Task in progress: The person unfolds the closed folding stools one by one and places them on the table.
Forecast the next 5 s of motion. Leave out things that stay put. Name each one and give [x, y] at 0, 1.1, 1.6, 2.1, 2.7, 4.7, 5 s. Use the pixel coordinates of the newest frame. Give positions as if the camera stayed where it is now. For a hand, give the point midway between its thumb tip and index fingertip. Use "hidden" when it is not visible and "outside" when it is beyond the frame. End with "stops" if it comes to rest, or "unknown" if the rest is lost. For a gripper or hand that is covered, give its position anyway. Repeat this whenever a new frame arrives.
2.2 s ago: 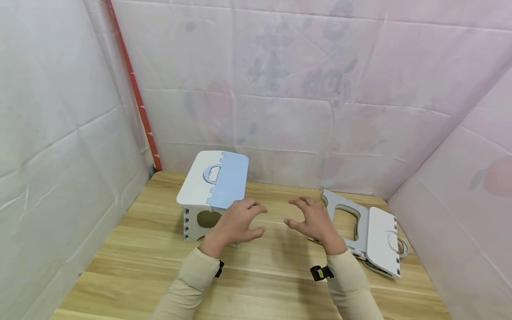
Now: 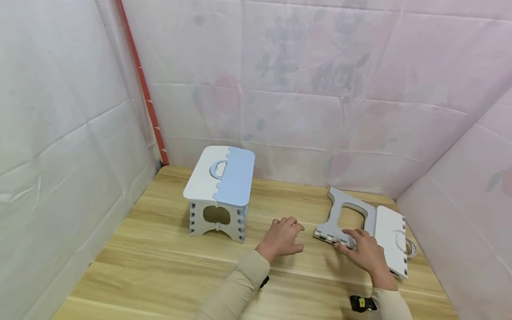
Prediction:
left hand: [312, 239] [318, 242] [320, 243] [325, 237] [322, 234] [326, 240] [328, 247]
right hand: [350, 242] [374, 248] [385, 251] [395, 253] [407, 256] [425, 271] [430, 271]

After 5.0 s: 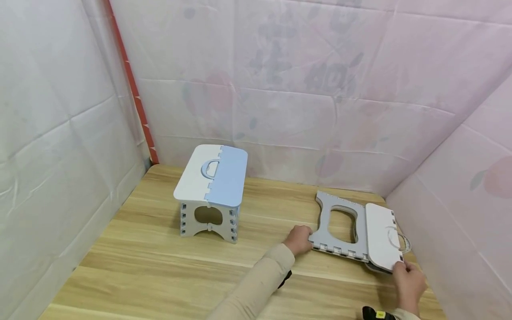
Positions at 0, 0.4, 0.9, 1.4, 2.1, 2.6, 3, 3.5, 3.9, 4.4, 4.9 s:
grey and white folding stool: [361, 229] [362, 230] [362, 229] [362, 226] [362, 223] [361, 221] [360, 218] [357, 216] [355, 213] [352, 211] [347, 207]
left hand: [320, 246] [321, 249] [320, 253] [318, 254] [317, 252] [318, 254] [319, 256] [321, 256] [322, 250] stops
right hand: [418, 268] [421, 267] [423, 265] [425, 259] [427, 252] [424, 246] [422, 242] [418, 233] [414, 228] [406, 223] [397, 218]

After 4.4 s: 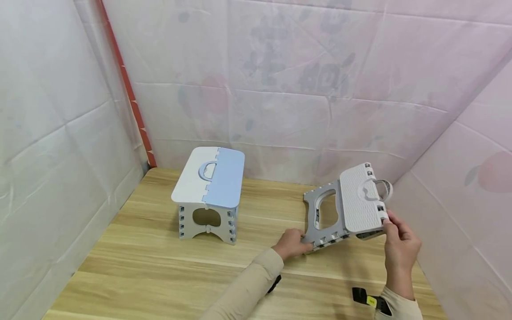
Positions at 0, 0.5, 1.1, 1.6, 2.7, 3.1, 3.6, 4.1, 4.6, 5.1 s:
grey and white folding stool: [347, 208] [343, 205] [336, 203] [328, 201] [320, 198] stops
left hand: [318, 247] [317, 247] [316, 248] [315, 249] [313, 246] [314, 246] [310, 241] [315, 234] [322, 232] [322, 234]
right hand: [400, 218] [391, 213] [380, 207] [367, 202] [349, 202] stops

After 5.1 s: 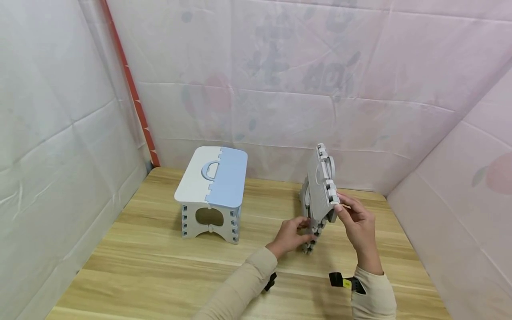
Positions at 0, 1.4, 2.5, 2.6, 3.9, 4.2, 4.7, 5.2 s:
left hand: [324, 233] [323, 233] [323, 235] [322, 235] [318, 238] [316, 237] [313, 237] [311, 237]
right hand: [349, 204] [333, 231] [332, 233] [333, 232] [342, 237] stops

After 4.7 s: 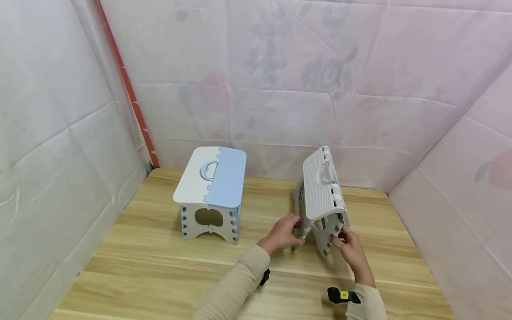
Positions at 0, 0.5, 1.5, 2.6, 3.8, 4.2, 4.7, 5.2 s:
left hand: [312, 236] [311, 236] [307, 235] [303, 234] [299, 233] [299, 230] [301, 215] [309, 210]
right hand: [341, 234] [343, 234] [344, 234] [344, 234] [345, 235] [347, 234] [357, 225] [361, 217]

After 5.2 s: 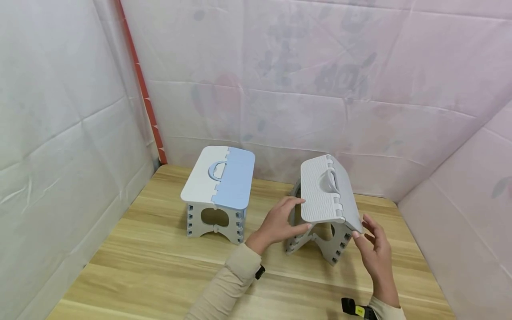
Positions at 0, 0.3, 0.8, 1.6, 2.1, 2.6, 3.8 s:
left hand: [317, 216] [324, 217] [334, 220] stops
right hand: [371, 226] [368, 222] [360, 217] [358, 217] stops

